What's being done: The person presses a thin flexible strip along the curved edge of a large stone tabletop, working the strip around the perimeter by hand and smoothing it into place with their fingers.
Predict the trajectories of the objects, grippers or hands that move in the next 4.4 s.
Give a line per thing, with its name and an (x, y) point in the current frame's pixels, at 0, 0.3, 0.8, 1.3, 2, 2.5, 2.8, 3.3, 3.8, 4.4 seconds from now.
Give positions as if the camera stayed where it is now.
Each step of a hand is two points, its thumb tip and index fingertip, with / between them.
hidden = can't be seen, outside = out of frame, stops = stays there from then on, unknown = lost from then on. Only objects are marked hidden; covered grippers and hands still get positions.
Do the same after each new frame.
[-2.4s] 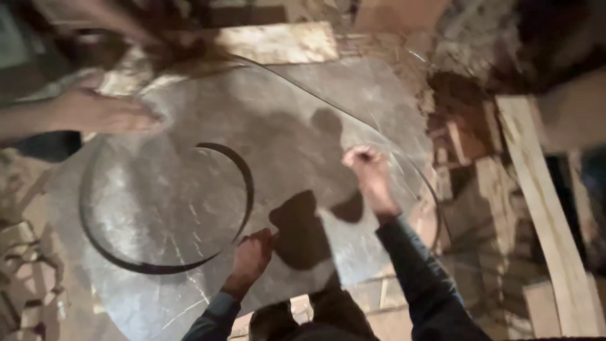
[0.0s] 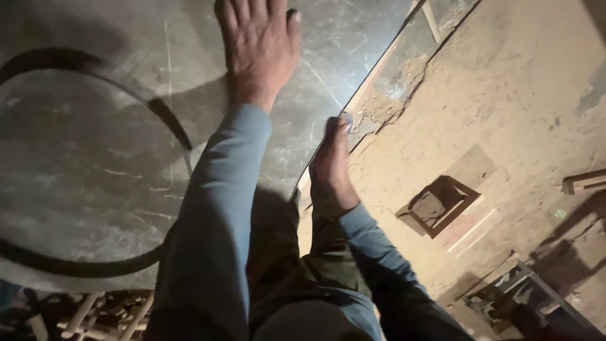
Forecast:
thin flexible edge banding strip: (365, 81) (378, 61) (406, 24) (395, 30) (399, 31) outside (402, 12) outside (401, 7) (396, 21)
right hand: (345, 115)/(335, 106) (303, 152)/(314, 131) (353, 41)/(408, 22) (306, 139)/(335, 123) (327, 119)/(352, 96) (370, 46)/(397, 20) (346, 78)/(378, 53) (357, 46)/(397, 10) (353, 41)/outside (314, 114)/(362, 76)

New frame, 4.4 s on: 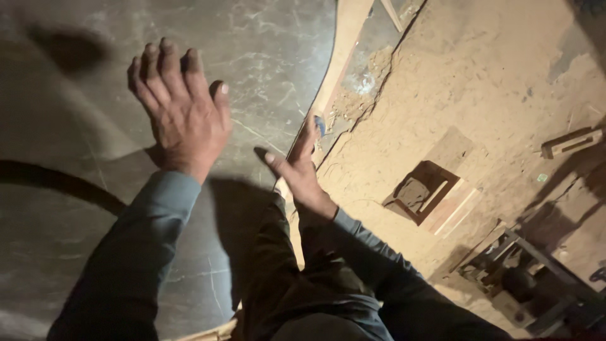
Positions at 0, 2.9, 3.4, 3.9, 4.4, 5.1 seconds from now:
thin flexible edge banding strip: (330, 59) (307, 127) (330, 74) (342, 13) outside outside
right hand: (266, 155)/(311, 107) (247, 251)/(269, 204) (255, 191)/(296, 149) (296, 93)/(336, 42) (323, 94)/(333, 47) (335, 20)/(321, 17)

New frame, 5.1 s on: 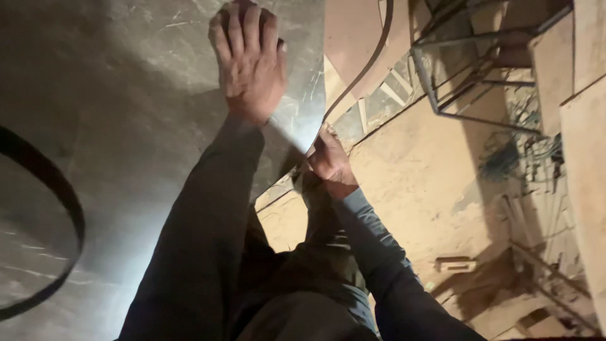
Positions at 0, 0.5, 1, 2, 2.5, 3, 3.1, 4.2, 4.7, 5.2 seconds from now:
thin flexible edge banding strip: (354, 81) (362, 61) (373, 43) (349, 12) (352, 8) (343, 14) (343, 13) (324, 91) (321, 116) (319, 109)
left hand: (281, 54)/(267, 25) (274, 43)/(258, 19) (288, 36)/(269, 8) (279, 41)/(262, 15) (275, 38)/(259, 12) (274, 42)/(255, 12) (274, 41)/(255, 11) (272, 44)/(261, 24) unknown
right hand: (316, 121)/(307, 112) (323, 118)/(313, 111) (331, 103)/(321, 93) (316, 88)/(302, 55) (320, 109)/(307, 109) (320, 95)/(307, 84) (317, 82)/(304, 74) (305, 145)/(276, 135) (253, 196)/(232, 178) (300, 162)/(286, 140)

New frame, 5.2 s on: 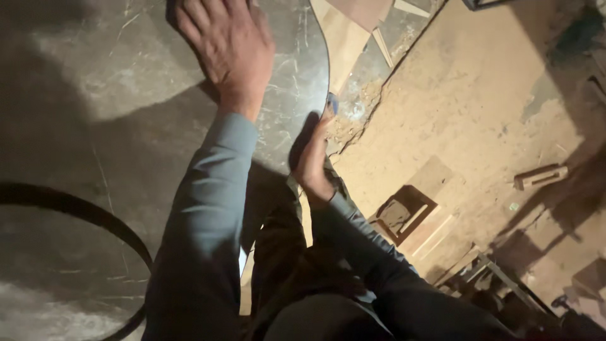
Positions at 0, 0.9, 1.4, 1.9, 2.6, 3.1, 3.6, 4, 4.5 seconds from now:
thin flexible edge banding strip: (328, 57) (323, 76) (321, 64) (322, 66) (325, 58) outside outside outside outside
left hand: (251, 2)/outside (251, 7)/outside (249, 11)/outside (255, 13)/outside (256, 10)/outside (264, 9)/outside (276, 26)/outside outside (279, 144)/(272, 166)
right hand: (326, 124)/(306, 105) outside (294, 161)/(301, 136) outside (310, 139)/(315, 109) (347, 263)/(362, 254) (286, 128)/(270, 127) outside (219, 68)/(178, 73)

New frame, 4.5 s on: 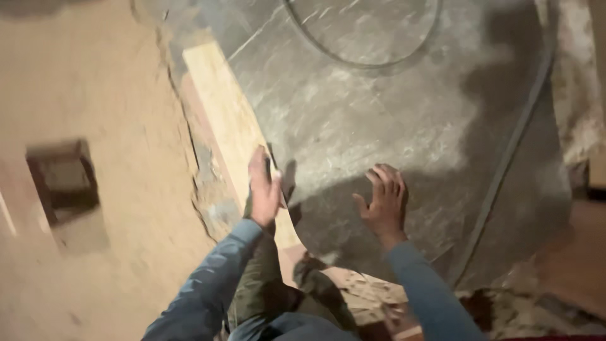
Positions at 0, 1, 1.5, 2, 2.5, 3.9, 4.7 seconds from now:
thin flexible edge banding strip: (507, 161) (512, 84) (504, 108) (486, 200) (470, 223) (474, 238) (500, 269)
left hand: (282, 178)/(269, 158) (238, 41)/(213, 30) (230, 48)/(209, 35) (275, 170)/(259, 147) (288, 222)/(279, 200) (349, 259)/(349, 266) (343, 259)/(346, 259)
right hand: (354, 192)/(370, 172) (360, 201)/(373, 178) (356, 200)/(369, 176) (355, 185)/(369, 162) (353, 187)/(366, 166) (459, 240)/(469, 239) (480, 263)/(485, 265)

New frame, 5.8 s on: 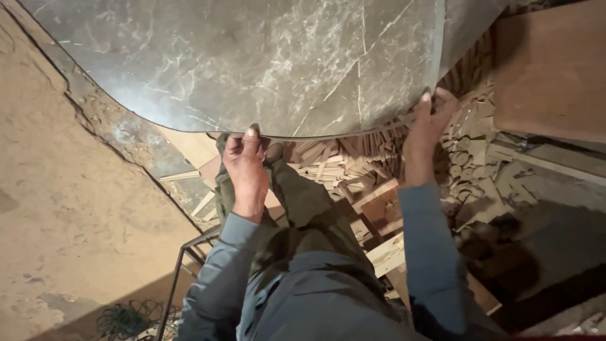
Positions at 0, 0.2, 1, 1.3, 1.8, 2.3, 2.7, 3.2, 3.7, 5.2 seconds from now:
thin flexible edge banding strip: (434, 81) (439, 75) (438, 45) outside outside outside outside outside outside outside
left hand: (250, 131)/(251, 134) (252, 133)/(252, 133) (260, 136)/(261, 145) (260, 135)/(261, 143) (247, 147)/(253, 143) (258, 145)/(261, 140) (294, 126)/(287, 120) (324, 107)/(318, 104) (334, 98)/(330, 97) (49, 47)/(39, 27)
right hand: (426, 96)/(436, 89) (426, 94)/(435, 88) (428, 72)/(435, 71) (453, 4)/outside outside (487, 8)/outside outside (321, 94)/(300, 86) (313, 96)/(292, 93) (331, 112)/(320, 122)

